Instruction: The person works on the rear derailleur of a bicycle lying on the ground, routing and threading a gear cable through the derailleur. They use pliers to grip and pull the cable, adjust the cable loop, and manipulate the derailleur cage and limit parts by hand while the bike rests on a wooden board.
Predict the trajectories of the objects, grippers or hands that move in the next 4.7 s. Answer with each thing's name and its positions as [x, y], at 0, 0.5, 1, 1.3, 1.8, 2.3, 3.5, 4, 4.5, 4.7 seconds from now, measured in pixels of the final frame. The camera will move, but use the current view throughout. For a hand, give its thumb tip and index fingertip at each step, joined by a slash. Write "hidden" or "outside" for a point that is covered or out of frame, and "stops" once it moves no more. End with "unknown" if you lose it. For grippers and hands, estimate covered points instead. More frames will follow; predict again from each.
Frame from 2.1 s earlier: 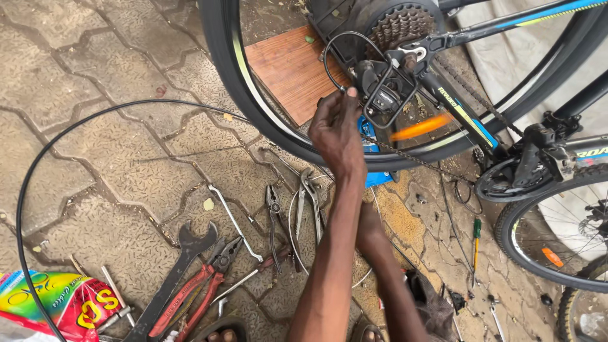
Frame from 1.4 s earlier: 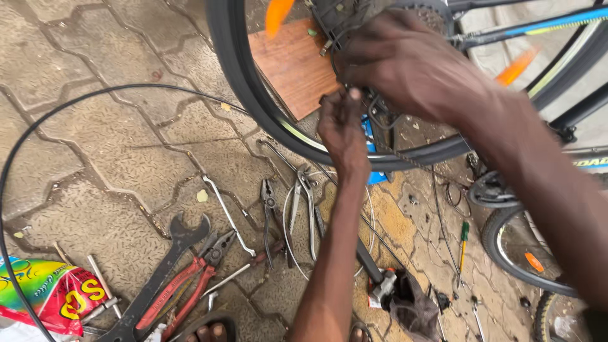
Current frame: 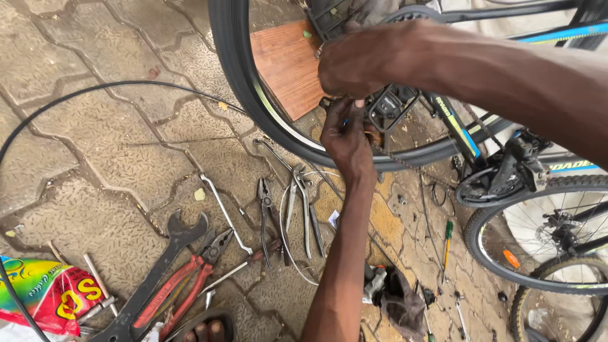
silver slip-joint pliers: [300, 201] [300, 201] [300, 201] [300, 201] [300, 201] [300, 201] [270, 200] [254, 171] [283, 191] [293, 156]
short black gear cable housing loop: hidden hidden hidden hidden hidden hidden [296, 34] [267, 22] [295, 46] [319, 61]
left hand: [360, 103]/[357, 97] [346, 111]/[343, 103] [337, 100]/[335, 91] [331, 99]/[334, 89] [347, 102]/[346, 102] [345, 94]/[342, 105] [297, 99]/[301, 84] [271, 91]/[276, 76] [292, 110]/[301, 94] [302, 108]/[308, 92]
right hand: [348, 96]/[341, 85] [334, 99]/[331, 94] [330, 88]/[322, 80] [325, 83]/[317, 75] [338, 98]/[330, 90] [332, 88]/[319, 76] [277, 157]/[271, 158] [257, 138]/[253, 137] [294, 129]/[292, 124] [305, 129]/[303, 116]

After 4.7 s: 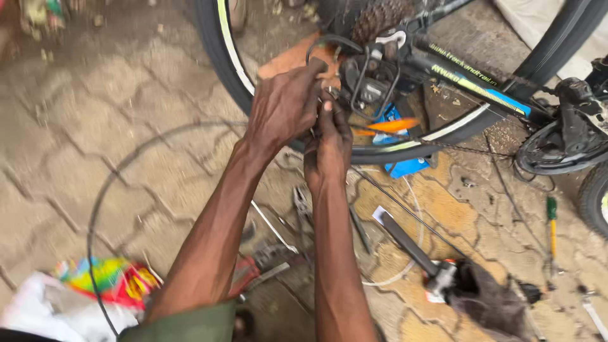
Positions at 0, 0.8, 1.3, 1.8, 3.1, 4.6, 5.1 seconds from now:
silver slip-joint pliers: [318, 133] [347, 207] [347, 210] [343, 205] hidden [335, 197] [343, 201]
short black gear cable housing loop: [322, 39] [346, 51] [351, 52] [347, 49] [347, 52] [346, 50] [346, 46]
left hand: [319, 87]/[321, 71] [350, 105]/[352, 101] [346, 107]/[355, 103] [335, 97]/[346, 96] [341, 81]/[326, 90] [342, 84]/[336, 94] [358, 98]/[351, 113]
right hand: [329, 107]/[327, 97] [325, 225]/[355, 218] [338, 222]/[366, 212] [337, 222]/[362, 209] [365, 103]/[357, 101] [353, 144]/[352, 147] [332, 220]/[357, 216]

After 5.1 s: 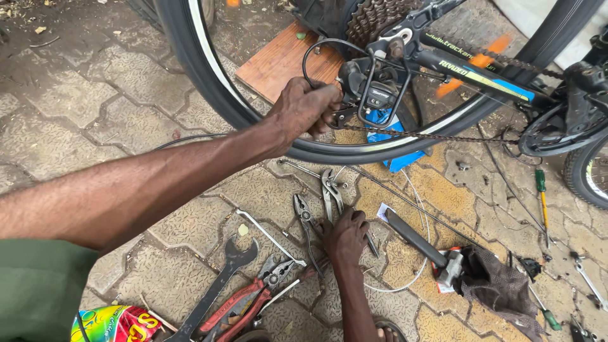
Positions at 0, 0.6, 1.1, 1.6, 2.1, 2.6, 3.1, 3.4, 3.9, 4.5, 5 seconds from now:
silver slip-joint pliers: [332, 200] [331, 202] [350, 203] [334, 166] [339, 136] [332, 135] [337, 131] [333, 129] [327, 130] [326, 163] [293, 184]
left hand: [336, 97]/[331, 113] [333, 98]/[331, 113] [338, 99]/[329, 120] [327, 79]/[317, 106] [332, 77]/[323, 106] [335, 74]/[325, 108] [335, 74]/[330, 104] [336, 75]/[331, 102] [334, 75]/[327, 101] [332, 75]/[327, 102] [324, 73]/[318, 91]
right hand: [322, 220]/[346, 212] [326, 219]/[347, 210] [339, 213]/[349, 201] [321, 173]/[316, 163] [328, 140]/[327, 131] [321, 137]/[325, 129] [326, 134]/[325, 141] [321, 130]/[317, 142] [312, 129]/[303, 143] [314, 166]/[318, 156] [341, 111]/[324, 109]

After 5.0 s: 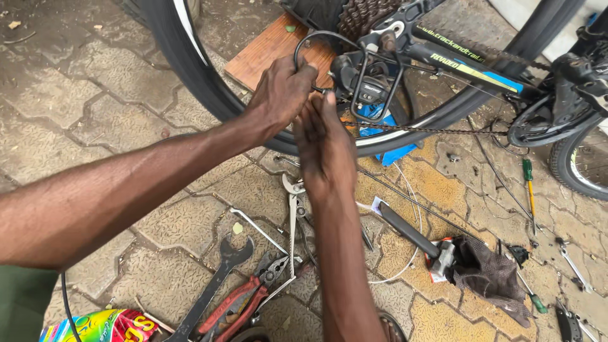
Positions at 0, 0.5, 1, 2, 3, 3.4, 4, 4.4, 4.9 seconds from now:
silver slip-joint pliers: [295, 214] [295, 214] [295, 214] [306, 205] [330, 150] [336, 145] [317, 126] [336, 147] [341, 143]
short black gear cable housing loop: [310, 35] [315, 34] [318, 35] [313, 33] [321, 32] stops
left hand: [313, 68]/[307, 86] [317, 64]/[305, 71] [330, 73]/[310, 74] [331, 88]/[328, 101] [327, 82]/[322, 94] [327, 83]/[325, 94] [330, 79]/[316, 92] [334, 74]/[328, 91] [335, 75]/[333, 90]
right hand: [332, 107]/[315, 105] [333, 82]/[321, 72] [339, 85]/[333, 76] [296, 213]/[321, 182] [332, 163]/[326, 159] [340, 150]/[333, 144] [296, 132]/[306, 118] [337, 151]/[324, 151] [348, 140]/[336, 146]

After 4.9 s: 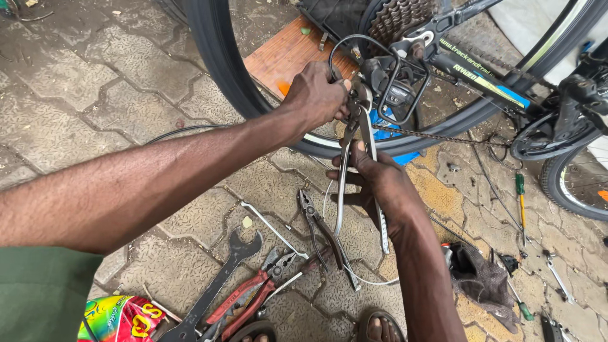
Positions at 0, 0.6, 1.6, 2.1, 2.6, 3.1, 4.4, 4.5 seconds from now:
silver slip-joint pliers: [359, 147] [330, 139] [341, 134] [362, 153] [370, 149] [362, 152] [358, 162] [359, 156]
left hand: [349, 81]/[345, 95] [343, 87]/[331, 98] [338, 90]/[331, 96] [349, 81]/[343, 95] [354, 81]/[344, 87] [349, 81]/[335, 82] [357, 88]/[348, 103] [357, 88]/[349, 108]
right hand: [359, 145]/[344, 150] [315, 144]/[317, 129] [318, 133]/[328, 121] [356, 151]/[345, 147] [365, 139]/[353, 143] [349, 140]/[335, 153] [352, 156]/[340, 153] [353, 151]/[340, 149]

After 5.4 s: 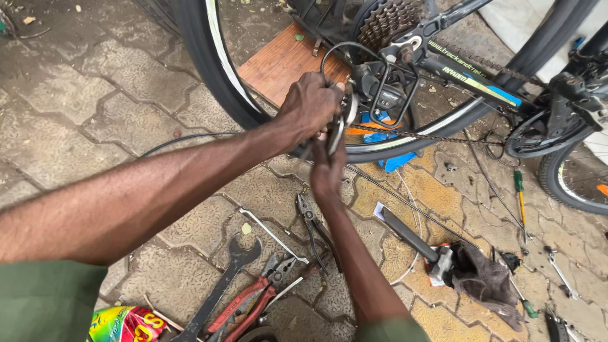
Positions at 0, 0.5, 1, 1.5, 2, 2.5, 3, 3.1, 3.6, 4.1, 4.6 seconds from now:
silver slip-joint pliers: [337, 135] [349, 157] [356, 152] [344, 147] [335, 181] [317, 224] [316, 221] [320, 218] [352, 156] [362, 149] [362, 154]
left hand: [334, 92]/[335, 105] [344, 86]/[336, 105] [346, 86]/[342, 103] [342, 87]/[339, 104] [345, 91]/[341, 116] [345, 89]/[341, 109] [340, 91]/[335, 113] [335, 93]/[331, 107] [344, 89]/[335, 97] [342, 88]/[335, 93] [347, 85]/[343, 92]
right hand: [317, 136]/[322, 122] [340, 146]/[329, 148] [345, 131]/[336, 142] [330, 138]/[328, 139] [326, 182]/[318, 183] [313, 222]/[314, 220] [311, 215]/[310, 219] [316, 205]/[309, 216] [345, 139]/[336, 145] [350, 129]/[339, 144] [351, 140]/[346, 145]

